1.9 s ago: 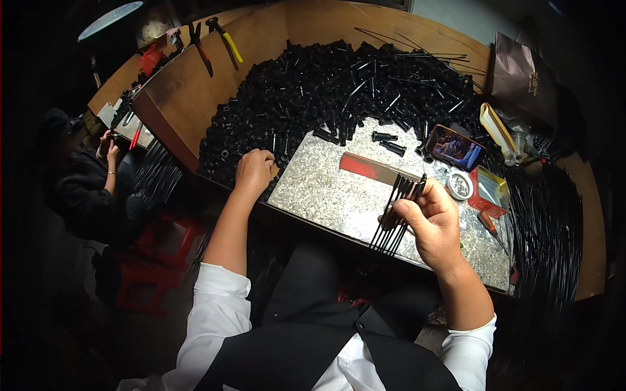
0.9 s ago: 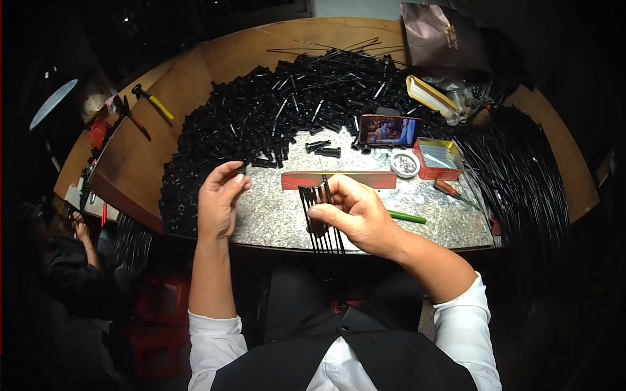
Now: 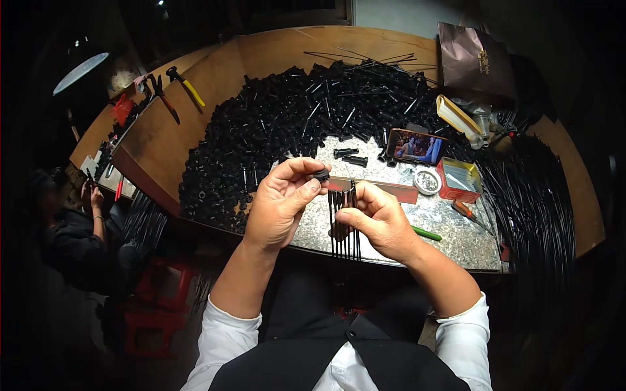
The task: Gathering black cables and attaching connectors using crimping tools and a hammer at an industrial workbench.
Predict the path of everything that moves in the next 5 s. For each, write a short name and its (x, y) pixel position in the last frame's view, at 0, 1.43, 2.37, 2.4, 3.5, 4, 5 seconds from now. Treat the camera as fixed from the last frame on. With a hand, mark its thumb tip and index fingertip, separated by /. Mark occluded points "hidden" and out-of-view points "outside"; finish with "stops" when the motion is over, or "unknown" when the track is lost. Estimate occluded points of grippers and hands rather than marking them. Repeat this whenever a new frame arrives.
bundle of black metal ribs: (343, 222) (340, 222) (342, 230) (341, 230) (337, 227) (328, 234) (306, 248)
round black plastic connector: (321, 176) (332, 190) (337, 203) (337, 204) (320, 186) (315, 199) (291, 216)
green-handled pincers: (417, 231) (417, 231) (417, 231) (417, 231) (417, 231) (417, 231) (390, 227)
left hand: (317, 182)/(320, 163) (325, 196)/(333, 178) (327, 211)/(341, 191) (326, 212)/(340, 192) (329, 200)/(323, 174) (323, 209)/(319, 188) (308, 209)/(298, 202)
right hand: (340, 212)/(342, 208) (339, 213)/(333, 214) (344, 224)/(327, 222) (343, 225)/(327, 223) (328, 212)/(338, 210) (322, 222)/(333, 222) (383, 239)/(395, 227)

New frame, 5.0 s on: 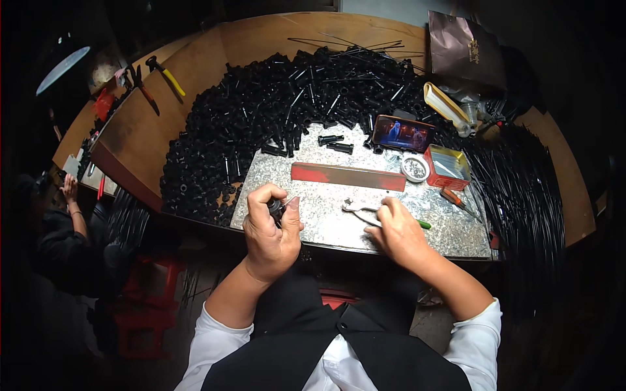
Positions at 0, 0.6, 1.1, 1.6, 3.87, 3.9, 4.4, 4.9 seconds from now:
bundle of black metal ribs: (293, 240) (305, 256) hidden hidden hidden hidden hidden hidden
round black plastic connector: (276, 207) (293, 212) (299, 225) (304, 231) (315, 246) stops
green-handled pincers: (379, 216) (381, 216) (381, 213) (377, 212) (368, 257) (367, 257) (362, 259) (368, 257)
left hand: (294, 199)/(283, 192) (309, 209)/(300, 201) (320, 222)/(311, 225) (341, 250)/(314, 217) (343, 280)/(335, 245) (342, 281)/(335, 243) (340, 272)/(333, 236) (346, 270)/(334, 230)
right hand: (371, 228)/(384, 216) (388, 233)/(401, 224) (388, 239)/(404, 235) (392, 211)/(403, 194) (397, 273)/(379, 242) (397, 274)/(377, 243) (374, 277)/(371, 264) (383, 269)/(380, 258)

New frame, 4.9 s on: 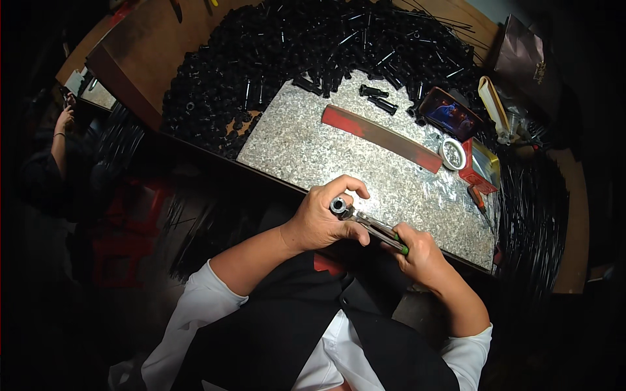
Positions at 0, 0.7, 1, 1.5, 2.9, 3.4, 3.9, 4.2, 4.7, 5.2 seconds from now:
round black plastic connector: (338, 206) (337, 231) (332, 227) (330, 225) (324, 218) (327, 219) (322, 218) stops
green-handled pincers: (380, 232) (447, 145) (435, 148) (444, 142) (450, 153) (470, 173) (442, 173) (441, 172) (429, 165) (439, 165)
left hand: (369, 249)/(362, 196) (363, 286)/(366, 205) (362, 278)/(361, 202) (363, 272)/(360, 200) (360, 250)/(352, 200) (361, 249)/(353, 200) (358, 244)/(349, 200) stops
right hand: (394, 250)/(395, 238) (463, 162)/(460, 154) (454, 157)/(449, 154) (464, 159)/(463, 153) (471, 165)/(471, 161) (482, 188)/(484, 185) (456, 182)/(456, 176) (459, 186)/(458, 182) (454, 171)/(450, 170) (456, 174)/(456, 168)

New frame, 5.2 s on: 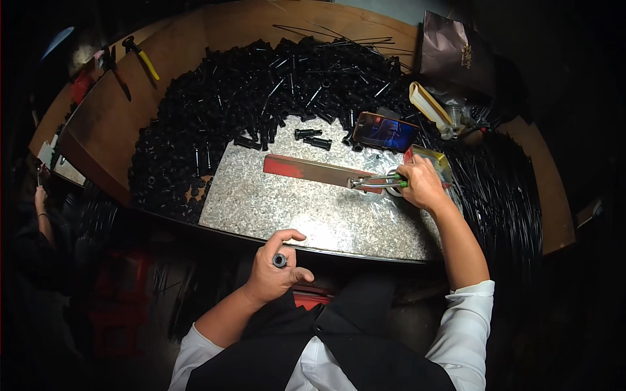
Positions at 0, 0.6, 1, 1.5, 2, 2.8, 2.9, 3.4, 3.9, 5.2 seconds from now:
green-handled pincers: (385, 182) (340, 235) (314, 265) (318, 261) (318, 257) (293, 264) (299, 261) (301, 267) (305, 218) (349, 255)
left hand: (315, 277)/(300, 239) (321, 279)/(305, 235) (320, 277)/(299, 233) (318, 275)/(299, 232) (315, 277)/(299, 231) (318, 274)/(302, 234) (314, 275)/(305, 237) (318, 272)/(300, 232) (301, 284)/(288, 226) (313, 276)/(294, 237)
right hand: (404, 184)/(403, 179) (329, 247)/(327, 242) (301, 273)/(300, 260) (299, 274)/(299, 260) (301, 270)/(300, 259) (301, 273)/(299, 261) (301, 273)/(299, 261) (297, 269)/(296, 257) (285, 268)/(297, 251) (363, 262)/(336, 242)

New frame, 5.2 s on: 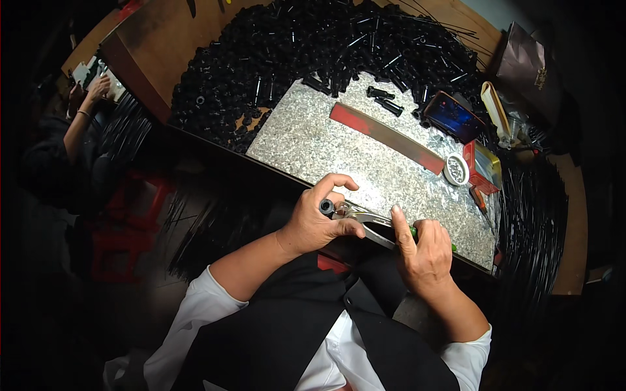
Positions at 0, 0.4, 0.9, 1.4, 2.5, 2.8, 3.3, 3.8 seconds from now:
bundle of black metal ribs: hidden hidden hidden hidden (125, 192) (139, 210) hidden hidden
round black plastic connector: (327, 207) (326, 205) (324, 203) (327, 206) (27, 181) hidden hidden hidden
green-handled pincers: (383, 228) (381, 231) (380, 230) (379, 235) (397, 182) (392, 182) (401, 187) (405, 190)
left hand: (367, 236)/(354, 190) (364, 241)/(351, 186) (362, 239)/(350, 182) (361, 230)/(355, 187) (25, 187)/(36, 168) (88, 174)/(99, 163) (213, 182)/(210, 184) (263, 203)/(254, 192)
right hand: (411, 236)/(396, 207) (408, 247)/(392, 210) (404, 249)/(391, 209) (404, 256)/(387, 221) (426, 206)/(425, 178) (421, 212)/(418, 183) (430, 229)/(440, 205) (509, 258)/(514, 259)

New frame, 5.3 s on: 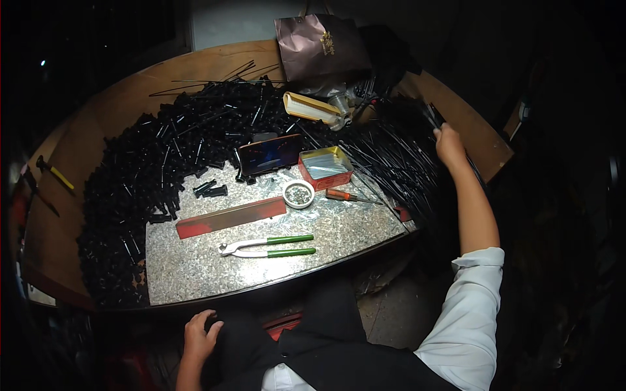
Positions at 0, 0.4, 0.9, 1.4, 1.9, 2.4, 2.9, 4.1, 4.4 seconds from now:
green-handled pincers: (267, 247) (267, 247) (267, 247) (267, 247) (267, 247) (267, 247) (262, 249) (310, 229) (310, 229)
bundle of black metal ribs: (442, 132) (408, 98) (246, 187) (215, 221) (191, 229) (177, 260) (150, 257) (189, 202) (194, 185)
left hand: (220, 324)/(213, 314) (234, 303)/(215, 281) (258, 261)/(175, 213) (179, 251)/(122, 221) (236, 275)/(138, 241) (174, 237)/(149, 218) (150, 231)/(141, 222) (213, 199)/(214, 189) (214, 173)/(216, 165)
right hand: (437, 129)/(442, 132) (395, 101)/(398, 110) (255, 178)/(263, 192) (219, 198)/(231, 208) (189, 231)/(200, 228) (211, 291)/(204, 271) (270, 258)/(263, 242) (258, 275)/(252, 283) (251, 270)/(245, 277)

